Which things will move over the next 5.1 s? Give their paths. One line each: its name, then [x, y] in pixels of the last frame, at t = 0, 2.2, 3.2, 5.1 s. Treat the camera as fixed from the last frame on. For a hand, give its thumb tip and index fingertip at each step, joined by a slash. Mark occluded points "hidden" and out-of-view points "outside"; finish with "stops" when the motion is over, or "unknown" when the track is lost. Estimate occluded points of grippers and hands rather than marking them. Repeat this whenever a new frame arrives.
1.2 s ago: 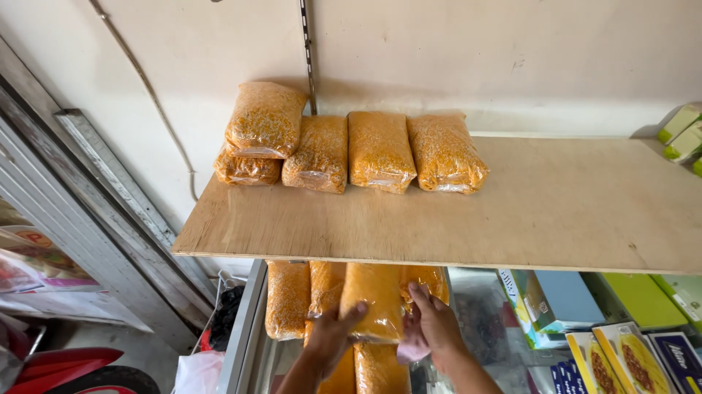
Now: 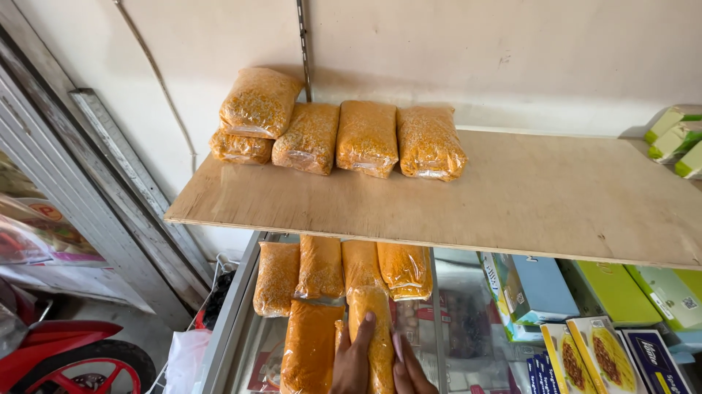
plastic bag of orange breadcrumbs: [371, 334] [387, 329] [372, 309] [428, 326]
pink wiping cloth: [398, 346] hidden [380, 378] hidden
left hand: [369, 314]/[373, 312] [409, 351]/[371, 306] [366, 311]/[359, 293] [435, 348]/[396, 295]

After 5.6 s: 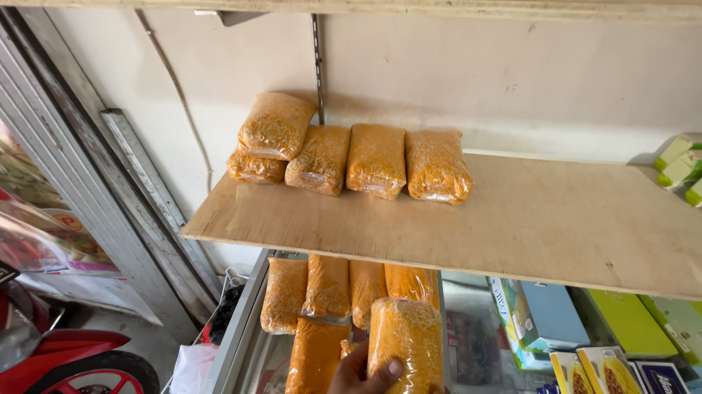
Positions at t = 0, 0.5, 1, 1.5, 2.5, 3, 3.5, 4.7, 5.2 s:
plastic bag of orange breadcrumbs: [406, 346] [379, 294] [332, 152] [326, 126] stops
plastic bag of orange breadcrumbs: [349, 352] [349, 352] [349, 352] [349, 352] [349, 352] [349, 352] [378, 362] [393, 343] [400, 340]
pink wiping cloth: hidden hidden [368, 241] [368, 197] [376, 248] [395, 318] [407, 365] [451, 335] [400, 331]
left hand: [393, 361]/[397, 336] [372, 325]/[348, 273] [321, 177]/[304, 156] [309, 152]/[304, 132] [360, 256]/[345, 265] unknown

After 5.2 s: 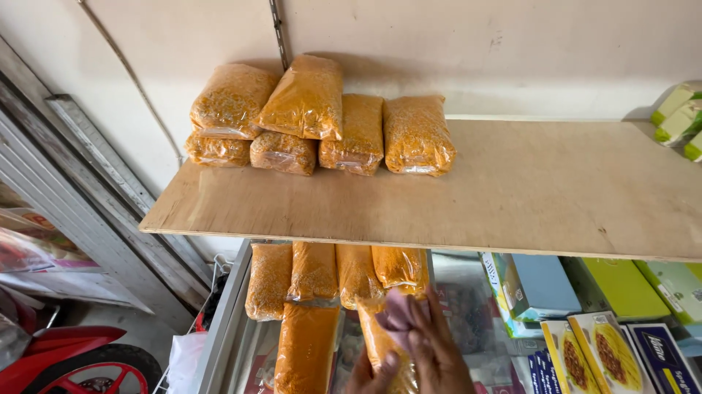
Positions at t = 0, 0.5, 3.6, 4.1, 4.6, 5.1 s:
plastic bag of orange breadcrumbs: [386, 348] [382, 343] [398, 340] [391, 322] [419, 278] [403, 185]
pink wiping cloth: [401, 314] hidden [428, 377] [435, 357] [446, 325] [464, 271]
left hand: [394, 357]/[389, 316] [345, 316]/[380, 310] [401, 361]/[395, 318] [406, 330]/[380, 293] [418, 317]/[357, 268] [404, 216]/[401, 198]

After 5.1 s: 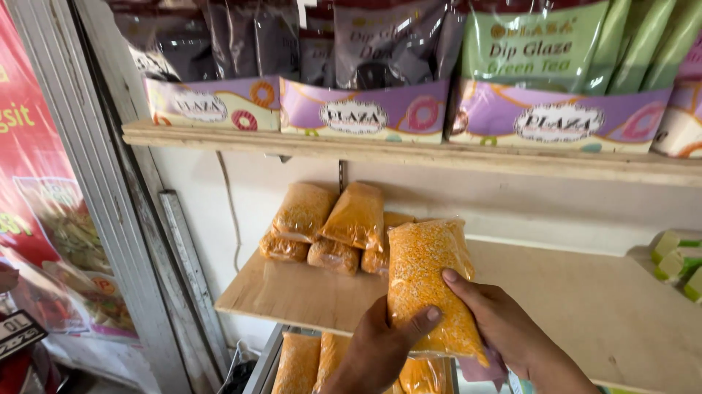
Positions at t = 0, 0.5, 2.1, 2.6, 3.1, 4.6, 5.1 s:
plastic bag of orange breadcrumbs: [432, 287] [416, 227] [409, 225] stops
plastic bag of orange breadcrumbs: [297, 363] [297, 363] [297, 363] [297, 363] [297, 363] hidden outside
pink wiping cloth: [483, 367] [458, 280] hidden hidden outside [339, 362] outside
left hand: [434, 311]/[431, 297] [434, 250]/[405, 232] unknown
right hand: [452, 269]/[432, 299] [442, 220]/[438, 229] unknown

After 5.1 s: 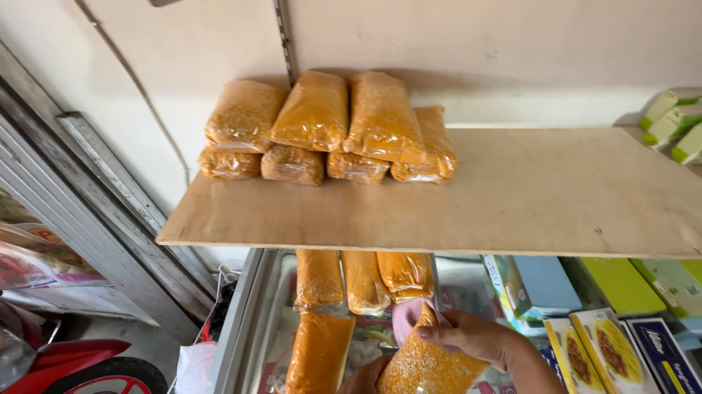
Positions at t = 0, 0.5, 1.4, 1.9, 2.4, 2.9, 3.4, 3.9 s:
plastic bag of orange breadcrumbs: [430, 361] [428, 361] [436, 327] [399, 322] [395, 334] [397, 333] [427, 343] [420, 348]
pink wiping cloth: [409, 320] [453, 316] [453, 320] [454, 321] [455, 320] [458, 318] [472, 324] [464, 332]
right hand: [420, 332]/[416, 329] [448, 327]/[436, 318] unknown

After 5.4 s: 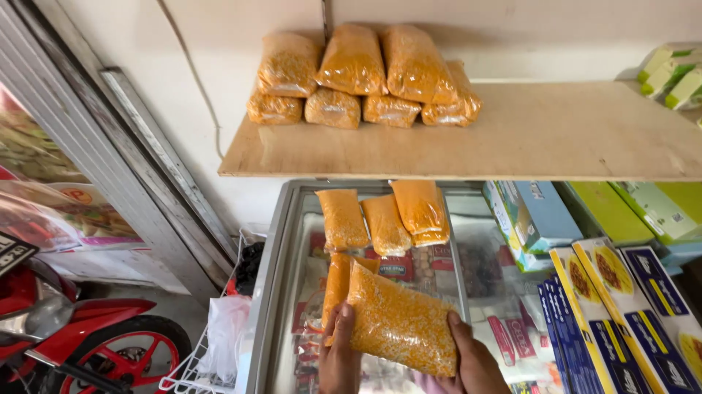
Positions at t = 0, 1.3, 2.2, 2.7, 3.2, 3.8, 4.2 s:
plastic bag of orange breadcrumbs: [398, 323] [290, 141] [284, 136] stops
plastic bag of orange breadcrumbs: [342, 219] [342, 219] [346, 216] [341, 214] [343, 215] [368, 265] [353, 318]
pink wiping cloth: [437, 383] [338, 182] [395, 303] [382, 244] [377, 239] [335, 248] [371, 307]
left hand: [335, 310]/[348, 292] [258, 168]/[228, 133] [352, 241]/[324, 234] [348, 222]/[332, 231] [347, 215]/[337, 228] [351, 280]/[356, 278] [336, 296]/[367, 291]
right hand: [458, 321]/[425, 331] [323, 159]/[340, 169] [408, 292]/[396, 293] [379, 240]/[376, 238] [374, 239]/[372, 240] [380, 232]/[351, 233] [345, 324]/[361, 284]

